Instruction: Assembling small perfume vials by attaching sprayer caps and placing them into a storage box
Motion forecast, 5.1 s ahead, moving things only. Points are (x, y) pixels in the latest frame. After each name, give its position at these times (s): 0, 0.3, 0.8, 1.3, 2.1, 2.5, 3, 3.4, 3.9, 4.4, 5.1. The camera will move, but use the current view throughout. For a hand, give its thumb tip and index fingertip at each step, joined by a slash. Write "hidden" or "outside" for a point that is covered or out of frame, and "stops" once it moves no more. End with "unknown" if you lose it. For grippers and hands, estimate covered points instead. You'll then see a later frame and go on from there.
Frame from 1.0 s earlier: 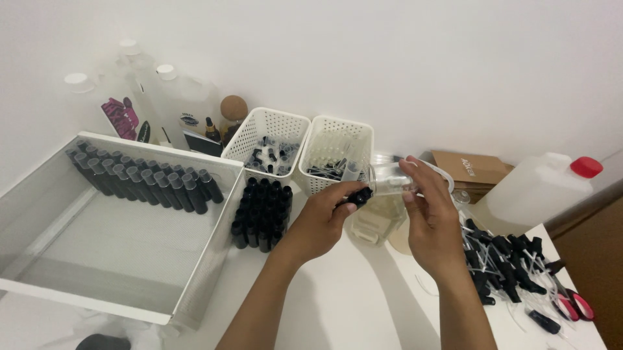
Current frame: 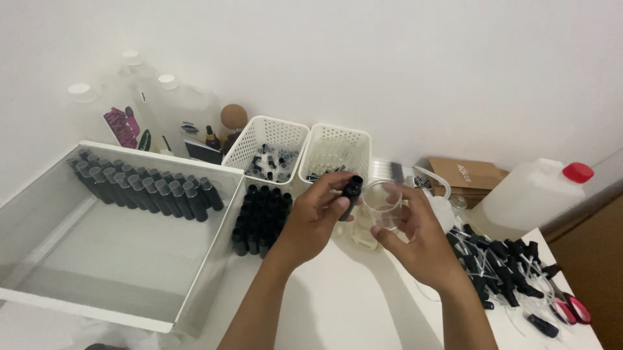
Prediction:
small black perfume vial: (350, 192) (338, 184) (324, 174) (315, 169) (309, 169) (318, 173) (321, 175) (324, 178) (319, 182) (317, 186) (311, 185)
small clear glass beaker: (384, 203) (377, 230) (387, 320) stops
black sprayer cap with dip tube: hidden hidden hidden hidden (524, 272) (605, 213) (422, 175) (395, 179) (360, 163) (339, 167) (343, 166)
left hand: (348, 200)/(355, 178) (336, 192)/(339, 167) (324, 184)/(322, 160) (315, 180)/(314, 158) (309, 181)/(309, 158) (319, 184)/(318, 162) (323, 186)/(321, 164) (328, 188)/(327, 165) (324, 186)/(329, 165) (326, 188)/(328, 167) (331, 177)/(329, 169)
right hand: (376, 229)/(385, 189) (363, 254)/(367, 218) (389, 349)/(382, 314) outside/(420, 281) (517, 274)/(513, 258) outside/(601, 197) (435, 180)/(423, 160) (404, 184)/(394, 167) (364, 165)/(350, 155) (344, 171)/(330, 162) (324, 162)/(351, 186)

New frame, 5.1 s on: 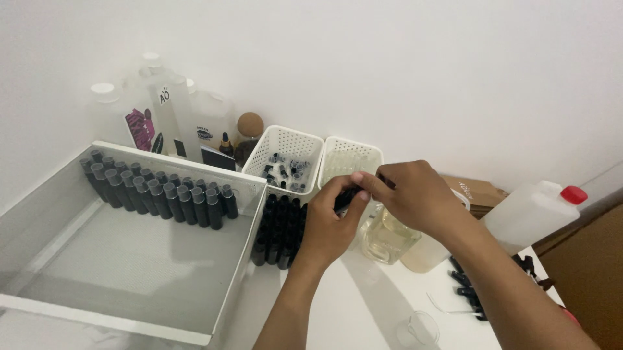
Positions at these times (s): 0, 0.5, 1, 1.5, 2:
small black perfume vial: (345, 198) (341, 191) (337, 193) (343, 182) (351, 194)
black sprayer cap with dip tube: (375, 181) (363, 170) (361, 168) (354, 167) (360, 165)
left hand: (366, 191)/(363, 184) (353, 183)/(353, 170) (346, 179)/(354, 175) (340, 181)/(348, 175) (347, 187)/(362, 177)
right hand: (360, 176)/(380, 200) (362, 176)/(363, 172) (356, 175)/(357, 169) (350, 174)/(351, 164) (355, 174)/(346, 170)

